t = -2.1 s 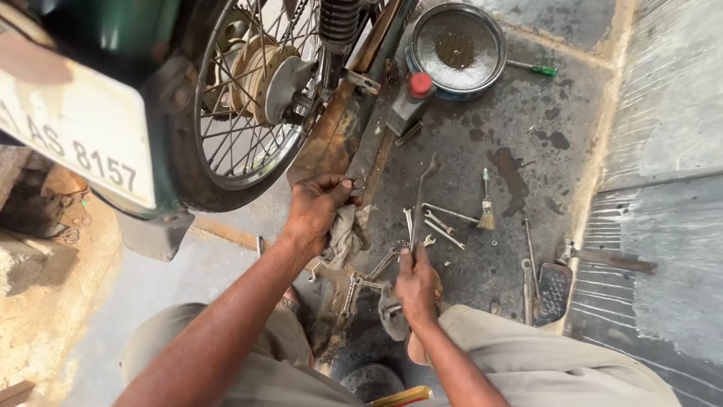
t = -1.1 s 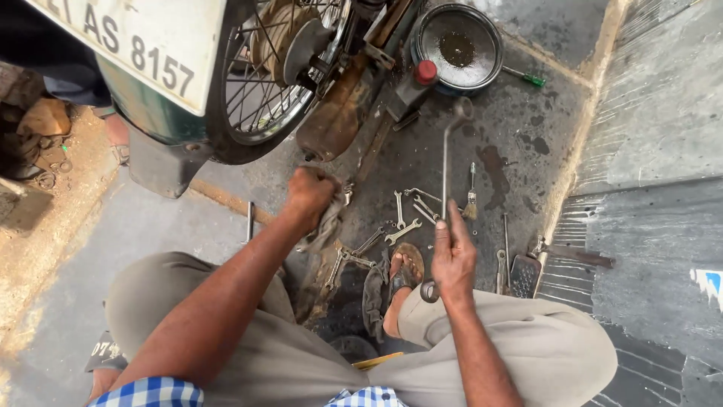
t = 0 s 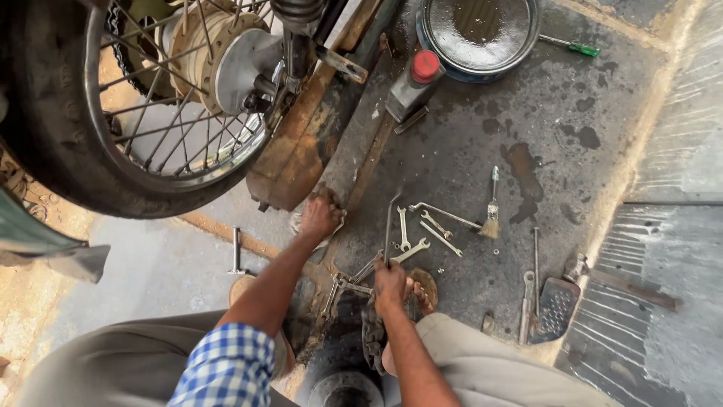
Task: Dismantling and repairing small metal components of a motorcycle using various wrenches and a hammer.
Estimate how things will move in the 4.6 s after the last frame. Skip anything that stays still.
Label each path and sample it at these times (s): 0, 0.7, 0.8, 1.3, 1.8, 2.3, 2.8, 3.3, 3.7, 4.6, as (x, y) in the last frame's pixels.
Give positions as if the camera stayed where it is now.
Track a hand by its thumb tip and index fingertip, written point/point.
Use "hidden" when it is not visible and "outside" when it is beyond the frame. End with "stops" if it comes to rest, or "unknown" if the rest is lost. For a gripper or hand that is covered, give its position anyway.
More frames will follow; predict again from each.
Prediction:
long offset ring spanner: (387, 249) (462, 240) (466, 258) (442, 365) (464, 356) (409, 300) (419, 295) (414, 275) (390, 335) (400, 337)
grey cloth rag: (302, 220) (323, 308) (323, 308) (323, 308) (323, 308) (323, 308) (323, 308) (323, 393) (339, 364) (323, 362)
small metal lever part with bolt: hidden (416, 289) (409, 311) outside (375, 401) (385, 378) (385, 365) (373, 325) (363, 286) (355, 294)
left hand: (338, 211)/(329, 197) (423, 302)/(410, 274) (421, 333)/(407, 299) outside outside/(355, 405) outside/(370, 390) (364, 397)/(374, 358) (369, 334)/(368, 332) (366, 298)/(366, 302) (355, 305)/(352, 317)
right hand: (377, 259)/(379, 263) (436, 303)/(439, 279) (432, 325)/(438, 296) outside outside/(404, 396) (399, 387)/(411, 347) (404, 378)/(405, 345) (403, 341)/(409, 311) (396, 398)/(405, 385) (387, 392)/(403, 368)

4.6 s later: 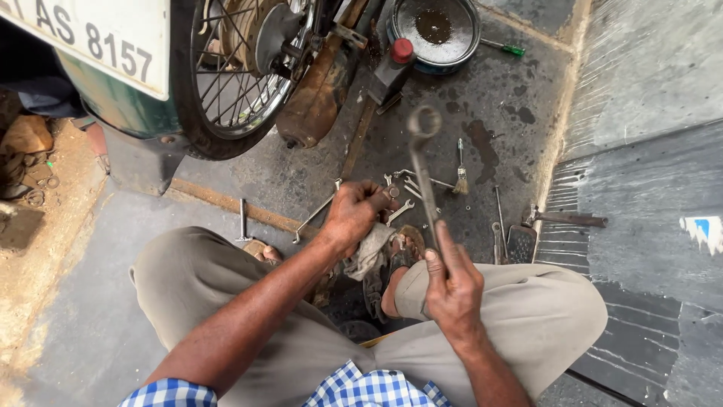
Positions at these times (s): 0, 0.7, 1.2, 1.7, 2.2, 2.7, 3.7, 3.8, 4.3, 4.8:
long offset ring spanner: (429, 209) (378, 185) (393, 137) (407, 137) (416, 155) (428, 167) (507, 144) (519, 149) (439, 189) (423, 188)
grey cloth rag: (368, 251) (362, 269) (356, 286) (362, 290) (365, 295) (358, 297) (359, 233) (367, 227) (381, 193) (386, 185)
small metal lever part with bolt: (391, 192) (375, 223) (380, 203) (389, 195) (389, 199) (392, 208) (369, 190) (374, 189) (384, 162) (390, 161)
left hand: (392, 199)/(388, 212) (375, 247)/(365, 253) (380, 223)/(379, 218) (378, 220)/(378, 199) (378, 224)/(379, 198) (377, 225)/(381, 201) (365, 189)/(367, 185) (370, 186)/(372, 183) (386, 162)/(386, 159) (387, 162)/(386, 155)
right hand: (422, 257)/(435, 227) (385, 214)/(379, 212) (394, 193)/(382, 201) (414, 188)/(384, 188) (415, 205)/(393, 192) (409, 225)/(406, 197) (491, 175)/(496, 163) (506, 171)/(509, 160) (445, 203)/(446, 198) (427, 203)/(427, 200)

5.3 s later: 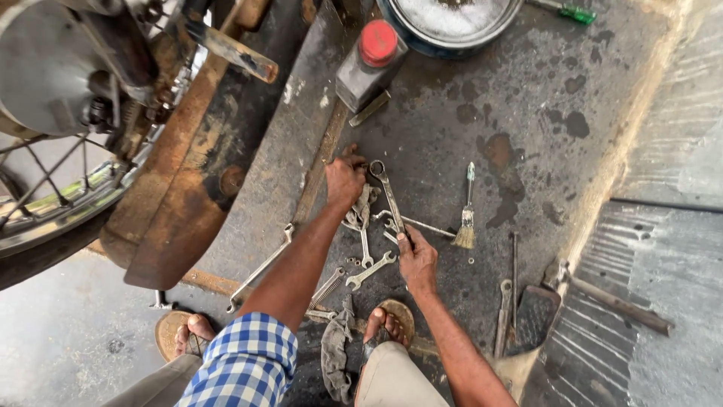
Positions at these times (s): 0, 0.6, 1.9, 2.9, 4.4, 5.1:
long offset ring spanner: (396, 217) (456, 230) (457, 221) stops
grey cloth rag: (361, 206) (358, 207) (345, 206) (345, 208) (345, 210) (348, 204)
large open-end wrench: (371, 270) (371, 270) (381, 187) (376, 176) (383, 176) (383, 172)
right hand: (399, 234)/(404, 224) (451, 246)/(465, 243) (384, 201)/(383, 191) (379, 181)/(387, 179) (393, 184)/(412, 186) (350, 314)/(341, 295)

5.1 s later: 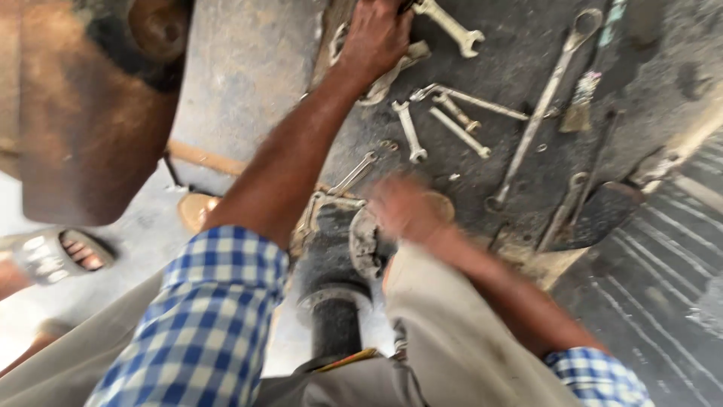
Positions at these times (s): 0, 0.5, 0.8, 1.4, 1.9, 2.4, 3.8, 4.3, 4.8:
long offset ring spanner: (542, 110) (542, 110) (549, 114) (537, 126) stops
grey cloth rag: (384, 77) (387, 82) (379, 72) (391, 85) (375, 91) (375, 84) (370, 91) (373, 90) (390, 90)
small metal lever part with bolt: (409, 6) (413, 7) outside (414, 19) (397, 16) (396, 14) (393, 15) (392, 15) (406, 7)
large open-end wrench: (448, 25) (448, 25) (448, 25) (448, 25) (448, 25) (448, 25) (448, 25) (448, 25) (474, 54)
metal hammer: (695, 190) (695, 190) (695, 190) (688, 196) (683, 201) (459, 56) (437, 49) (532, 90) (532, 90)
left hand: (408, 13)/outside (406, 15)/(404, 13) (409, 5)/outside (411, 30)/(412, 17) (391, 28)/(389, 22) (391, 24)/(389, 24) (389, 21)/(385, 19) (387, 26)/(385, 30) (397, 24)/(401, 35)
right hand: (382, 219)/(372, 198) (526, 166)/(546, 161) (505, 154)/(517, 153) (622, 162)/(664, 160) (652, 188)/(683, 192) (446, 75)/(484, 33) (422, 66)/(456, 19) (444, 63)/(473, 23) (468, 66)/(475, 51)

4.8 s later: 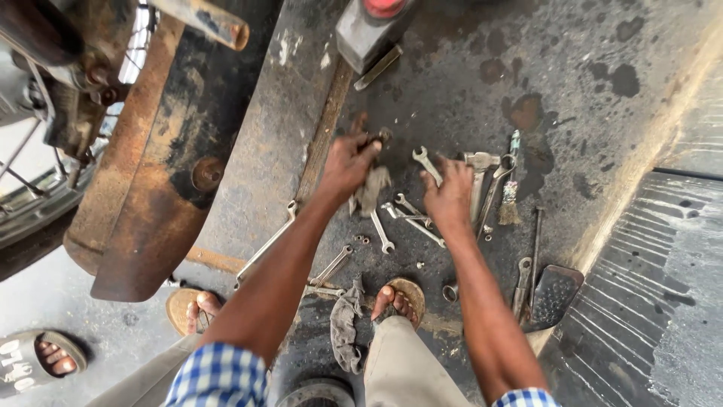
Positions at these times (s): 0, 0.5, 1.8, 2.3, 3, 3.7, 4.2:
grey cloth rag: (371, 192) (394, 285) (370, 323) (375, 269) (320, 176) stops
small metal lever part with bolt: (380, 138) (410, 205) (410, 225) (399, 196) (384, 158) stops
left hand: (373, 148)/(377, 155) (389, 211)/(402, 220) (396, 234)/(401, 252) (394, 203)/(403, 206) (380, 164)/(370, 170) (376, 164)/(367, 167) (374, 161)/(367, 166)
right hand: (427, 175)/(431, 165) (416, 222)/(419, 198) (423, 239)/(421, 220) (410, 202)/(410, 184) (392, 156)/(389, 148) (389, 155)/(385, 147) (388, 156)/(380, 143)

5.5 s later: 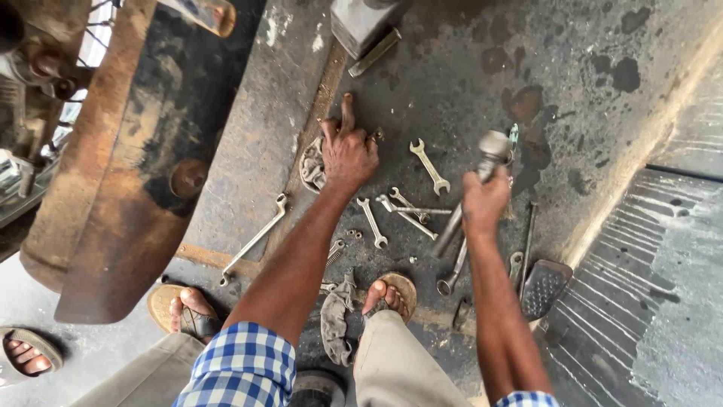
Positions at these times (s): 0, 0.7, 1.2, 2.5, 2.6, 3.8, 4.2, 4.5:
large open-end wrench: (429, 166) (429, 166) (429, 166) (429, 166) (429, 166) (429, 166) (432, 163) (408, 167)
metal hammer: (474, 187) (450, 118) (461, 115) (473, 129) (444, 123) (419, 246) stops
right hand: (469, 175)/(478, 166) (413, 106)/(426, 105) (427, 105)/(437, 104) (414, 97)/(433, 95) (385, 110)/(405, 110) (440, 205)/(453, 189) (432, 187)/(444, 173) (424, 183)/(425, 178)

